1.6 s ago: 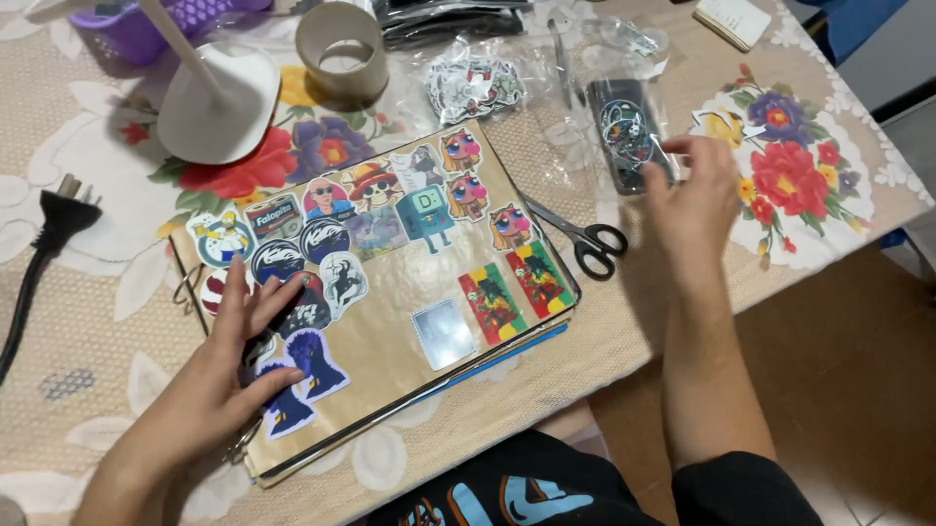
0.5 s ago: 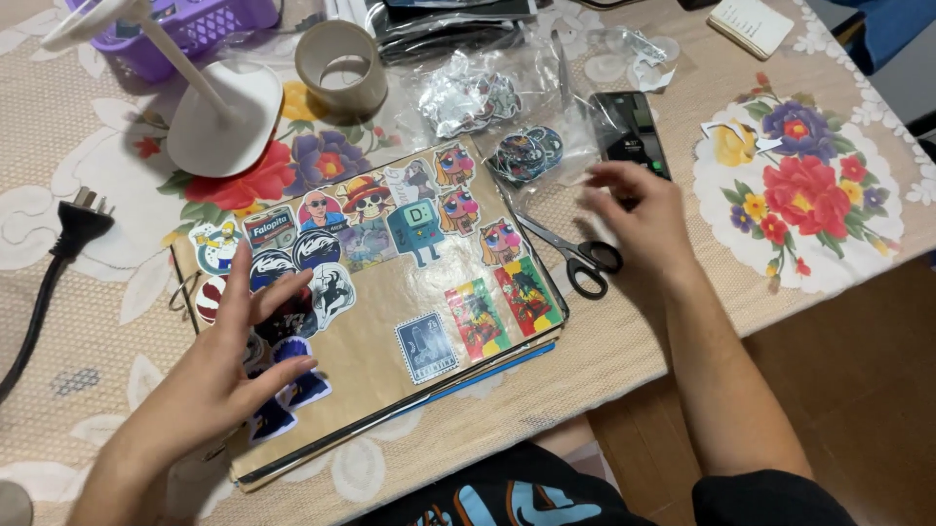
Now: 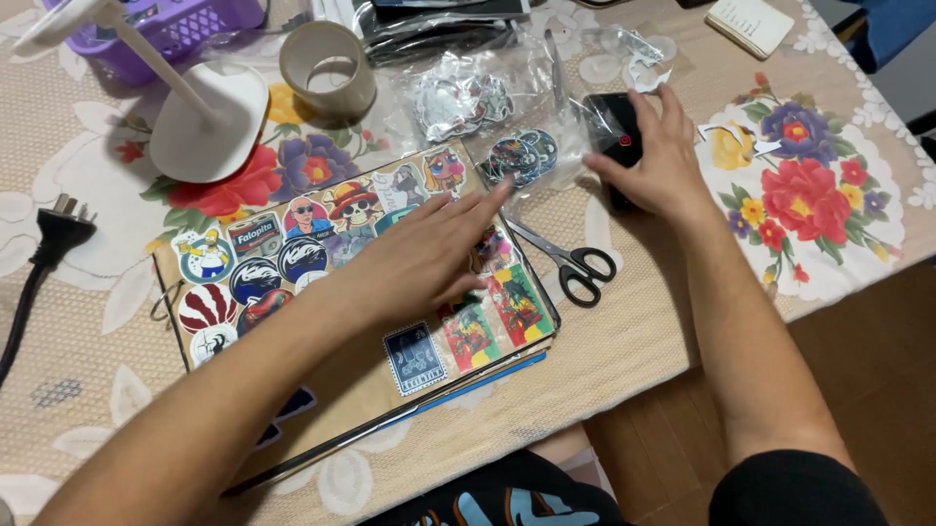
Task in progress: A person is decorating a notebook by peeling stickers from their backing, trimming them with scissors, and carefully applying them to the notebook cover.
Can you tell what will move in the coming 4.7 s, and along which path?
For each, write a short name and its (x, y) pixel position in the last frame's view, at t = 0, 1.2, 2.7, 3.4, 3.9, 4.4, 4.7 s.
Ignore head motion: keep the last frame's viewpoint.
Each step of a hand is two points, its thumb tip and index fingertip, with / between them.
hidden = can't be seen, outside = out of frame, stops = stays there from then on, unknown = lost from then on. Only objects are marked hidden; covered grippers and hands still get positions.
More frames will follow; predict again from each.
black smartphone: (620, 143) (620, 148) (628, 143) (628, 143) (631, 145) (642, 138) (603, 137)
clear plastic sticker bag: (529, 134) (486, 102) (504, 102) stops
bunch of dark stickers: (519, 158) (489, 123) (506, 131) stops
left hand: (485, 285)/(510, 184) (492, 212)/(470, 117) unknown
right hand: (586, 159)/(630, 87) (575, 144)/(607, 94) (642, 203)/(651, 188) (635, 206)/(645, 189) (625, 193)/(665, 159) (627, 184)/(700, 128) (582, 221)/(639, 141)

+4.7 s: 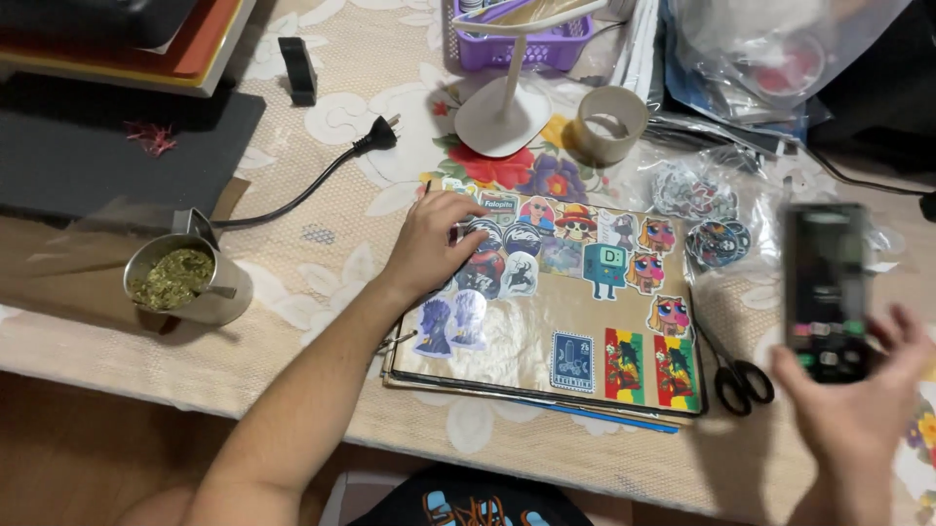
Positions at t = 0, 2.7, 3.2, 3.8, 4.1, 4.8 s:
blue postage stamp sticker: (572, 362) (572, 362) (572, 362) (583, 362) (585, 375) (572, 304)
left hand: (485, 234)/(486, 216) (470, 222)/(481, 175) (547, 388)/(603, 259) (546, 402)/(626, 283) (548, 394)/(623, 272) (496, 301)/(500, 193)

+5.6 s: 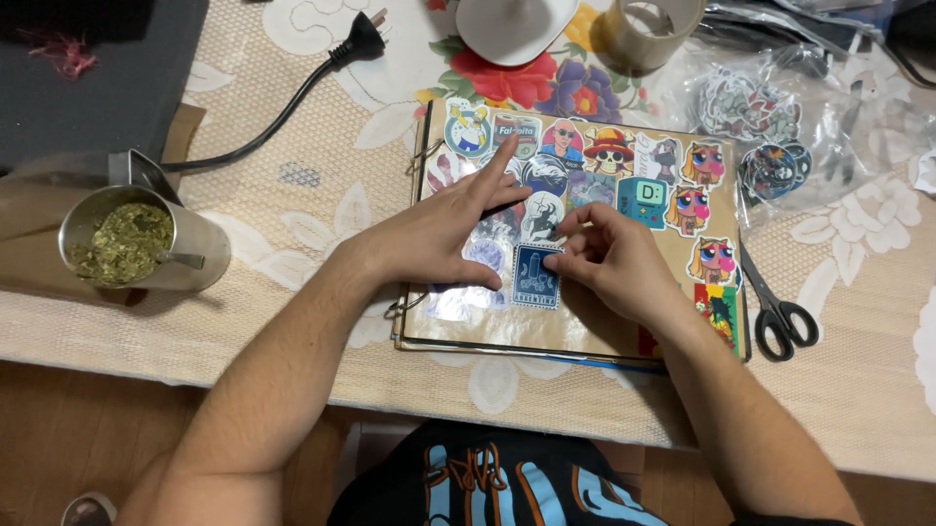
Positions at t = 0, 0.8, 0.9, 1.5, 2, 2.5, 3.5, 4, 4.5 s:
blue postage stamp sticker: (537, 276) (526, 283) (524, 283) (526, 292) stops
red, yellow and green reggae sticker: (648, 342) (648, 342) (648, 342) (648, 342) (659, 323) (675, 336) (576, 260) stops
left hand: (504, 294)/(514, 138) (517, 279)/(516, 140) (516, 282)/(520, 142) (525, 296)/(548, 151) (596, 359)/(720, 223) (585, 357)/(708, 231) (531, 285)/(566, 156) (532, 285)/(574, 177) (534, 283)/(580, 188)
right hand: (546, 263)/(561, 239) (534, 269)/(555, 245) (531, 272)/(556, 244) (744, 245)/(772, 227) (648, 335)/(679, 291) (694, 321)/(708, 324) (584, 242)/(598, 216) stops

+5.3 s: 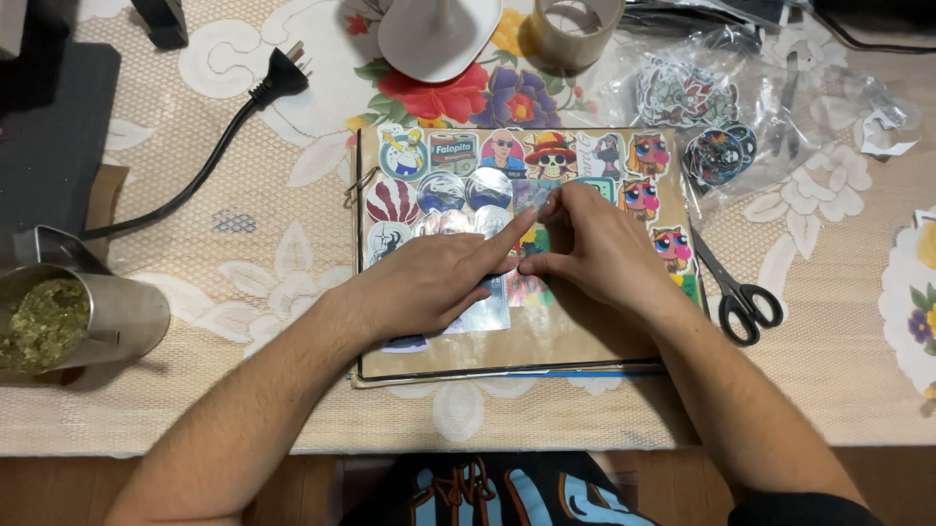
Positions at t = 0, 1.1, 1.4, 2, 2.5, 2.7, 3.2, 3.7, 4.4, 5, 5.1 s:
red, yellow and green reggae sticker: (528, 270) (539, 292) stops
red, yellow and green reggae sticker: (687, 289) (698, 322) (711, 333) (695, 334) (579, 269) (577, 269) (577, 267) (584, 273) (588, 293) stops
left hand: (488, 288)/(528, 212) (628, 373)/(705, 221) (628, 373)/(704, 224) (638, 233)/(624, 56) (522, 293)/(544, 176) (524, 289)/(548, 191) (519, 279)/(561, 215) (520, 282)/(564, 220) (621, 310)/(663, 180) stops
right hand: (521, 263)/(555, 220) (675, 299)/(693, 279) (695, 306)/(698, 304) (684, 307)/(691, 283) (572, 247)/(583, 221) (571, 248)/(578, 216) (569, 247)/(578, 216) (568, 263)/(596, 231) (663, 265)/(676, 223) (666, 243)/(678, 236) (671, 244)/(682, 242)

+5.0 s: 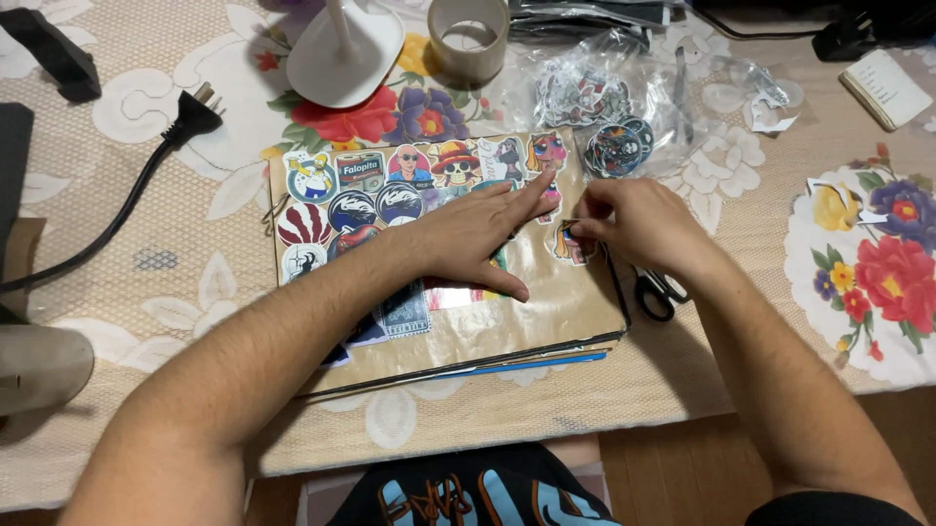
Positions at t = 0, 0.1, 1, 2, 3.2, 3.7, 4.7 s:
Powerpuff girl sticker: (573, 241) (570, 244) (577, 251) (527, 248) stops
left hand: (531, 305)/(552, 168) (532, 304)/(552, 167) (572, 295)/(579, 170) (484, 294)/(496, 190) (485, 290)/(500, 197) (486, 290)/(518, 222) (580, 210)/(591, 95)
right hand: (574, 232)/(587, 224) (577, 232)/(588, 229) (576, 247)/(580, 242) (522, 248)/(527, 238) (531, 244)/(523, 226) (541, 261)/(538, 243) (666, 106)/(688, 85)

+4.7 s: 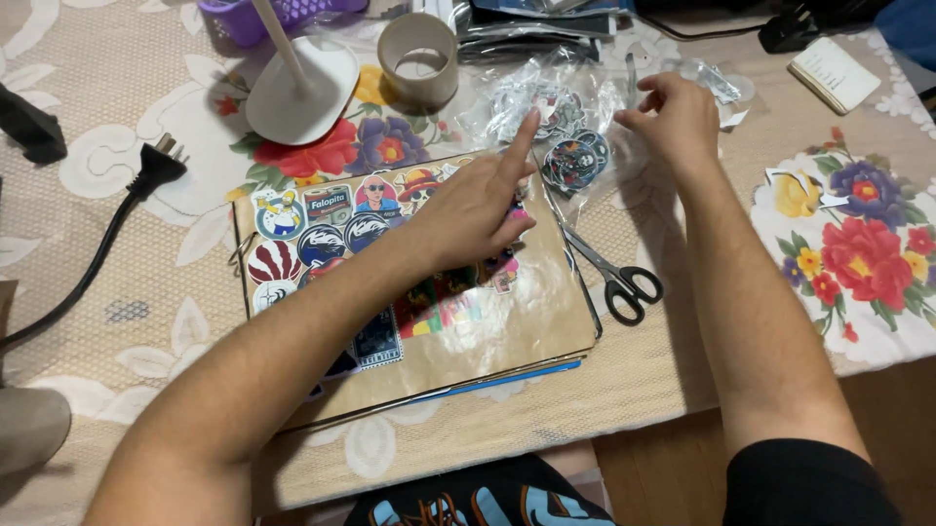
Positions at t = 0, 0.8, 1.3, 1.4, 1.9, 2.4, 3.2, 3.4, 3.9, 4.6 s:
clear plastic sticker bag: (585, 129) (606, 144) (608, 130) (627, 139) (626, 162) (734, 78) (684, 221) (679, 218) (749, 188) (742, 193)
bunch of dark stickers: (575, 161) (596, 188) (618, 199) (622, 202) (626, 224) (603, 204) (580, 185) (580, 186) (618, 133) (655, 163)
left hand: (539, 222)/(531, 113) (555, 147)/(515, 43) (518, 93)/outside (529, 94)/outside (596, 75)/outside unknown
right hand: (616, 113)/(636, 90) (664, 145)/(667, 107) (716, 132)/(719, 130) (731, 137)/(728, 129) (595, 90)/(611, 74) (796, 41)/(757, 54) (592, 193)/(597, 168) (593, 196)/(598, 176) (646, 119)/(630, 117) (665, 152)/(657, 143)

